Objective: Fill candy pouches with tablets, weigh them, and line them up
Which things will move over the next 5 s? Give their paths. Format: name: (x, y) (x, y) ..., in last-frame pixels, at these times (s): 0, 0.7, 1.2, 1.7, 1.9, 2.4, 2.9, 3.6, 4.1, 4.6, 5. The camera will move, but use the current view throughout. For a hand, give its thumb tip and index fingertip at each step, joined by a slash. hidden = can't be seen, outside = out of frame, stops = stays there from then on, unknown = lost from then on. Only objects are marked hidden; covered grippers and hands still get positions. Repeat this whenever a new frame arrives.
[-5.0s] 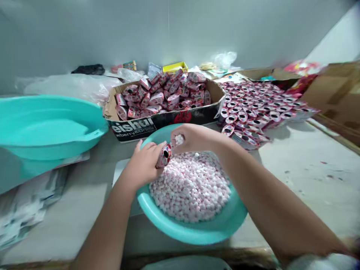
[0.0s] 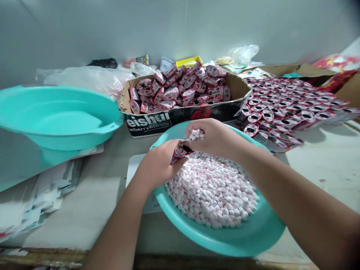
pink and red candy pouch: (179, 152) (181, 151) (176, 142) (177, 142) (178, 144) (178, 151) (177, 152) (176, 146) stops
left hand: (186, 158)/(186, 145) (183, 157)/(187, 142) (178, 148)/(178, 134) (178, 149)/(179, 134) (178, 152)/(180, 136) (181, 156)/(184, 146) (179, 157)/(180, 151) (178, 152)/(178, 141) stops
right hand: (190, 143)/(187, 140) (193, 125)/(195, 133) (193, 191)/(178, 153) unknown

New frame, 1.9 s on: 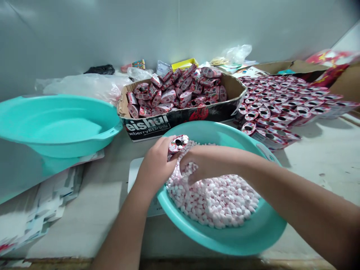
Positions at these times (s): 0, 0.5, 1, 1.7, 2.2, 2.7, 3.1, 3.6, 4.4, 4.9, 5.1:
pink and red candy pouch: (177, 146) (178, 153) (177, 154) (175, 148) (176, 148) (174, 150) (175, 148) (176, 145) (177, 148) (179, 154) (179, 154)
left hand: (178, 154)/(179, 138) (181, 158)/(183, 148) (179, 158)/(180, 152) (178, 153)/(177, 143) (179, 153)/(178, 143) (179, 153)/(179, 144) (178, 153)/(178, 144) (175, 154)/(175, 141) (176, 156)/(178, 145) (183, 161)/(183, 154) (182, 160)/(181, 152)
right hand: (191, 181)/(183, 175) (182, 148)/(181, 146) (177, 142)/(177, 144) (185, 141)/(183, 145) (190, 135)/(185, 139) (184, 143)/(179, 147) (175, 146)/(174, 144) (193, 146)/(189, 142) (197, 163)/(189, 158) (182, 154)/(179, 151) (179, 147)/(179, 147)

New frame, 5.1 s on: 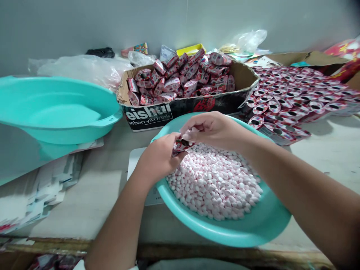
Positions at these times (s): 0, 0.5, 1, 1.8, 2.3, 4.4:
pink and red candy pouch: (181, 146) (183, 142) (179, 141) (181, 138) (179, 136) (182, 140)
left hand: (185, 151)/(184, 143) (184, 149)/(185, 137) (184, 147)/(183, 136) (180, 147)/(179, 134) (180, 145)/(179, 133) (179, 148)/(179, 134)
right hand: (183, 137)/(182, 137) (189, 124)/(191, 128) (188, 135)/(187, 139) (191, 141)/(195, 139) (188, 168)/(183, 158) (226, 178)/(218, 180)

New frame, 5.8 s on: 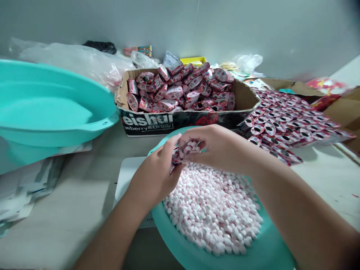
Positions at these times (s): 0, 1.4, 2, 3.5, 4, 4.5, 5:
pink and red candy pouch: (179, 155) (177, 155) (180, 151) (175, 152) (168, 147) (165, 151) (170, 154)
left hand: (181, 161)/(180, 136) (183, 159)/(175, 131) (184, 159)/(175, 131) (182, 158)/(171, 129) (179, 155)/(160, 124) (173, 154)/(153, 124) (180, 164)/(166, 135)
right hand: (187, 156)/(180, 150) (188, 150)/(182, 155) (197, 139)/(195, 138) (178, 149)/(171, 150) (180, 150)/(170, 146) (164, 153)/(154, 138) (162, 161)/(170, 150)

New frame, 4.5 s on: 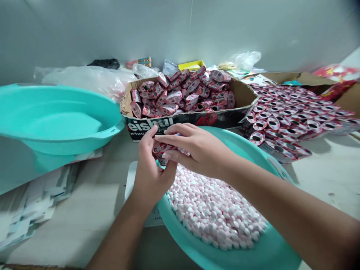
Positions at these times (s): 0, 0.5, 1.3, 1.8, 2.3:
pink and red candy pouch: (166, 151) (171, 155) (186, 146) (187, 146) (188, 144)
left hand: (173, 154)/(153, 128) (181, 163)/(166, 138) (163, 157)/(166, 139) (168, 151)/(168, 141) (169, 150)/(170, 141)
right hand: (164, 153)/(156, 141) (163, 161)/(171, 151) (175, 132)/(184, 140) (177, 130)/(187, 139) (179, 124)/(192, 137)

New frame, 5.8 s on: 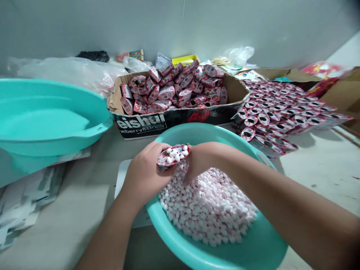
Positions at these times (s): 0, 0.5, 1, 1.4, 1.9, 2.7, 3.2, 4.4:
pink and red candy pouch: (173, 157) (172, 155) (173, 158) (173, 157) (167, 151) (167, 153) stops
left hand: (173, 166)/(172, 154) (172, 162)/(170, 150) (174, 165)/(173, 154) (174, 162)/(172, 154) (174, 158)/(169, 149) (168, 159)/(167, 150) (165, 159)/(165, 155) (167, 159)/(169, 154)

